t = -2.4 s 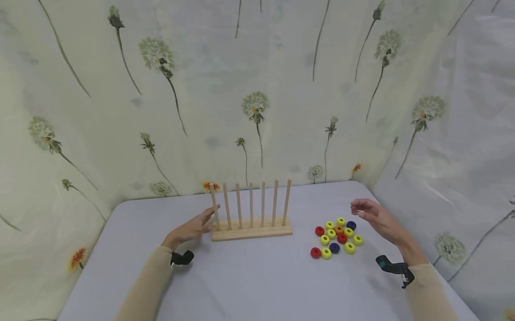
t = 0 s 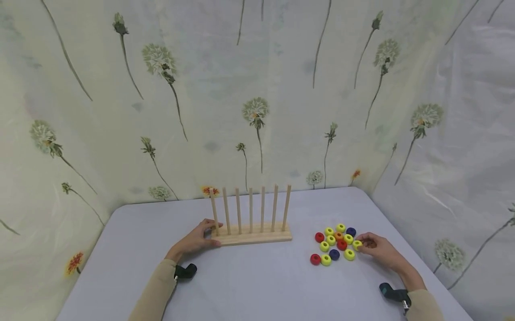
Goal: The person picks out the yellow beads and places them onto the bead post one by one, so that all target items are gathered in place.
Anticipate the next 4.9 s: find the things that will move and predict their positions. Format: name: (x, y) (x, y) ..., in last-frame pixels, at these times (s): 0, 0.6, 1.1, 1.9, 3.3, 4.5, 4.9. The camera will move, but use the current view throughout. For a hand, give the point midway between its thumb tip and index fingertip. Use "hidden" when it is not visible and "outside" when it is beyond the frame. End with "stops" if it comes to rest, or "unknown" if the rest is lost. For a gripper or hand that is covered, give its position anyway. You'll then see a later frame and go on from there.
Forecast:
yellow bead: (357, 244) (348, 225) (301, 225) (267, 215) (252, 185) (251, 230) (251, 230)
right hand: (362, 241) (353, 222) (309, 223) (276, 215) (260, 184) (260, 187) (258, 213)

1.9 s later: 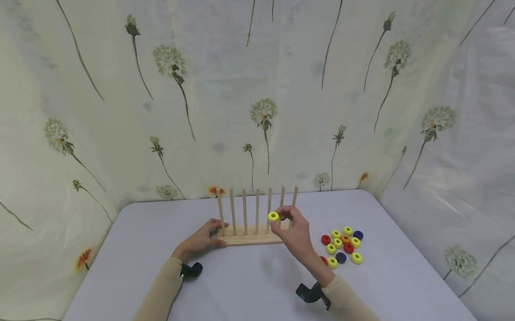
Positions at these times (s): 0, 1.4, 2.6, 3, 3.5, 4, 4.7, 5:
yellow bead: (274, 217) (258, 186) (257, 231) stops
right hand: (282, 216) (267, 185) (267, 188) (264, 214) (298, 244) (356, 247) (363, 248) (363, 249)

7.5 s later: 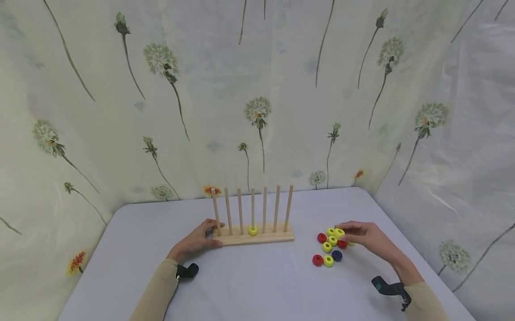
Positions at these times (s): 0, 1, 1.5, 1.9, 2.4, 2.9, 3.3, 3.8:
yellow bead: (340, 233) (273, 188) (257, 182) (254, 183) (254, 185) (253, 227) stops
right hand: (345, 229) (282, 188) (265, 182) (261, 182) (261, 184) (261, 184) (266, 181) (292, 208)

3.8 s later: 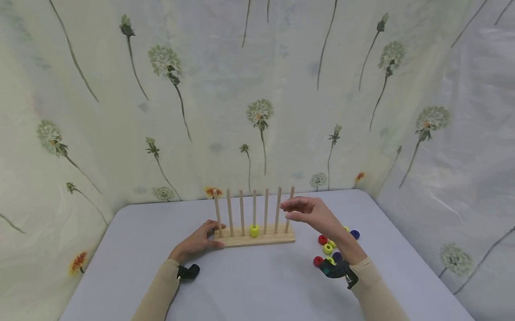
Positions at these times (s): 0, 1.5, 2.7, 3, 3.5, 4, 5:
yellow bead: (352, 241) (352, 241) (355, 240) (350, 236) (323, 237) (292, 242) (263, 193)
right hand: (294, 209) (361, 235) (358, 236) (353, 232) (327, 235) (297, 239) (269, 193)

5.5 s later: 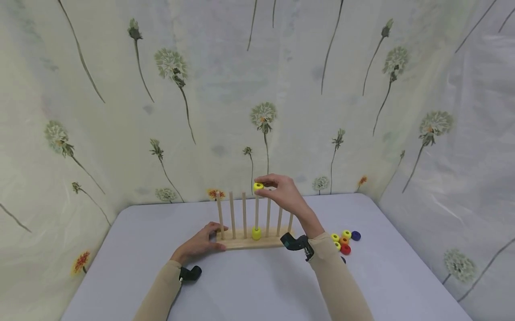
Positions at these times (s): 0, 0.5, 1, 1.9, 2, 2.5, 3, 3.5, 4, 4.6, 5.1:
yellow bead: (258, 186) (257, 190) (256, 227) stops
right hand: (265, 187) (264, 189) (264, 187) (297, 224) (306, 228) (344, 242) (343, 258) (344, 264) (340, 257) (337, 257) (335, 259)

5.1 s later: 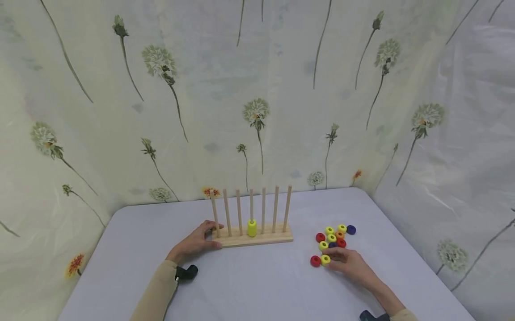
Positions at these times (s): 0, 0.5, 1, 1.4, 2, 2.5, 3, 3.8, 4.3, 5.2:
yellow bead: (325, 259) (318, 251) (285, 234) (267, 207) (254, 185) (252, 186) (252, 220) stops
right hand: (330, 254) (323, 246) (292, 230) (275, 206) (261, 184) (260, 185) (260, 185) (303, 205) (339, 222) (353, 227)

